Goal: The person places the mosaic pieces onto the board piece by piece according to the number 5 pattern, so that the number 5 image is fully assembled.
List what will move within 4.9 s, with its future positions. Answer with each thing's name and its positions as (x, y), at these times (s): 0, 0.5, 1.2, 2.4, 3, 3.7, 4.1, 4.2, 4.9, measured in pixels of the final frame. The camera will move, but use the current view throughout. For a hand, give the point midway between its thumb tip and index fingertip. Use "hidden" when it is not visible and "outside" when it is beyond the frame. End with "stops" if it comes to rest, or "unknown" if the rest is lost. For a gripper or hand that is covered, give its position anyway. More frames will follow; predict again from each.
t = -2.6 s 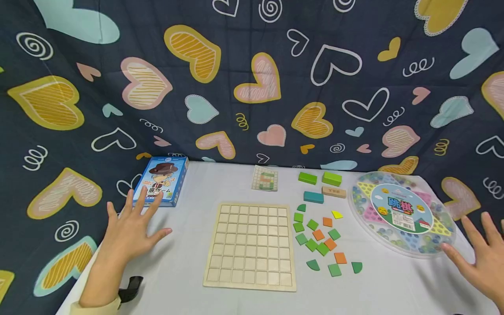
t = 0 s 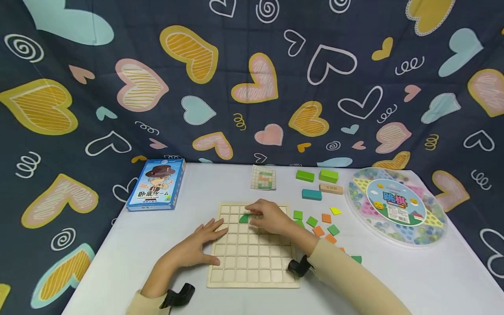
orange square tile: (326, 218) (326, 217) (298, 215) (242, 228) stops
orange square tile: (318, 231) (318, 231) (318, 231) (318, 231) (318, 231) (281, 234) (244, 237) stops
right hand: (247, 216) (318, 215) (294, 217) (269, 223) (314, 231) (277, 234) (240, 238) (238, 239) (289, 234)

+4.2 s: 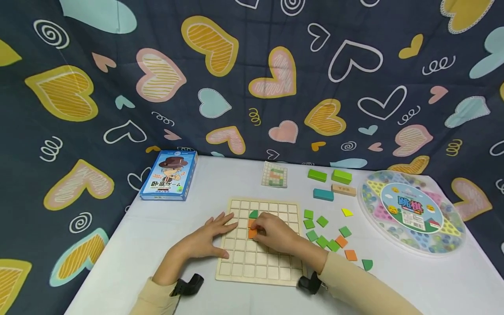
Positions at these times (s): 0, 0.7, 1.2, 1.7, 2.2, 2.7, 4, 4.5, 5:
orange square tile: (341, 241) (341, 240) (341, 240) (323, 232) (264, 234) stops
orange square tile: (350, 255) (350, 255) (350, 255) (350, 255) (350, 255) (350, 255) (293, 236) (273, 235) (273, 235)
right hand: (249, 235) (300, 233) (337, 240) (318, 234) (260, 234) (268, 231) (288, 237) (267, 237) (300, 214)

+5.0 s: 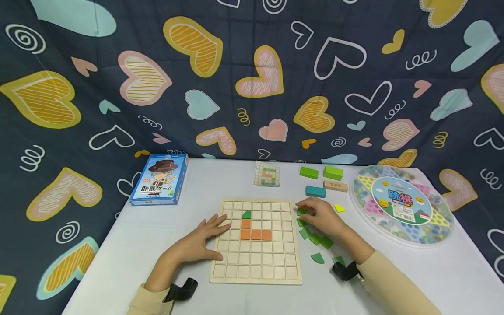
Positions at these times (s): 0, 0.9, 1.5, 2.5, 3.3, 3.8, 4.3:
bright green square tile: (302, 211) (272, 209) (257, 214) stops
bright green square tile: (302, 222) hidden hidden (283, 214) (266, 214) stops
bright green square tile: (315, 218) (315, 218) (315, 218) hidden hidden (315, 218) (279, 214)
right hand: (293, 212) (269, 209) (257, 213) (280, 215) (286, 210) (310, 218) (275, 215)

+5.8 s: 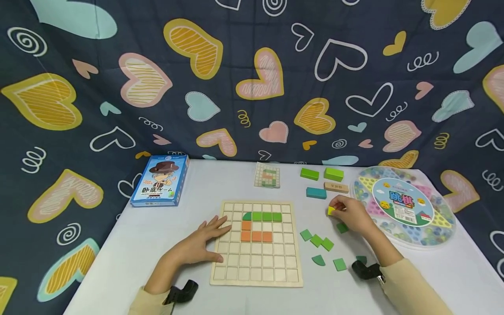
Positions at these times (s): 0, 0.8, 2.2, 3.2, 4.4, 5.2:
yellow quarter-circle tile: (331, 211) (276, 237) stops
mint green square tile: (343, 227) (343, 227) (295, 241) (278, 246) stops
mint green square tile: (306, 234) (306, 234) (306, 234) (306, 234) (279, 259) (279, 258)
right hand: (326, 211) (272, 237) (291, 242) (300, 235) (273, 261) (356, 260)

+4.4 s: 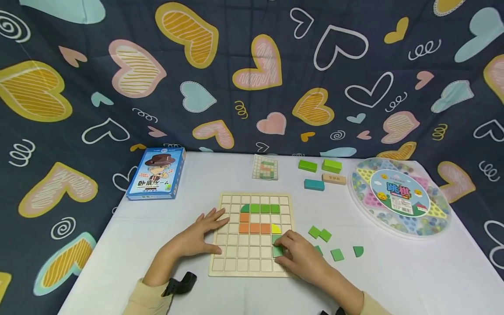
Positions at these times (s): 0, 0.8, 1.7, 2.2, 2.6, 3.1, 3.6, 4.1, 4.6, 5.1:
dark green quarter-circle tile: (358, 251) (358, 251) (279, 263) stops
mint green square tile: (337, 255) (337, 255) (337, 255) (337, 255) (336, 254) (298, 259) (266, 263) stops
bright green square tile: (325, 235) (325, 235) (325, 235) (325, 235) (325, 235) (325, 235) (325, 235) (325, 234) (324, 233) (260, 264)
right hand: (271, 253) (353, 251) (273, 266) (277, 265) (326, 254) (290, 260) (258, 266) (298, 240) (319, 236) (257, 266)

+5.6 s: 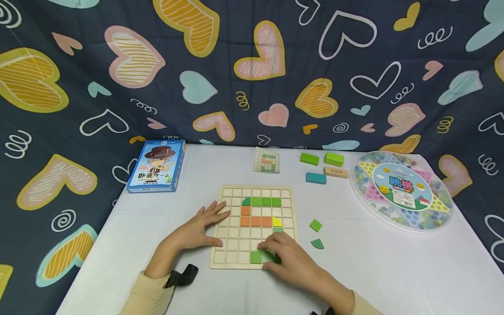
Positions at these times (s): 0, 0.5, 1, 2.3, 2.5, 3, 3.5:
dark green quarter-circle tile: (317, 243) (317, 243) (286, 249) (245, 256) stops
bright green square tile: (316, 225) (316, 225) (316, 225) (316, 225) (316, 225) (315, 226) (271, 236)
right hand: (259, 257) (313, 246) (282, 252) (240, 258) (251, 248) (313, 227) (273, 235)

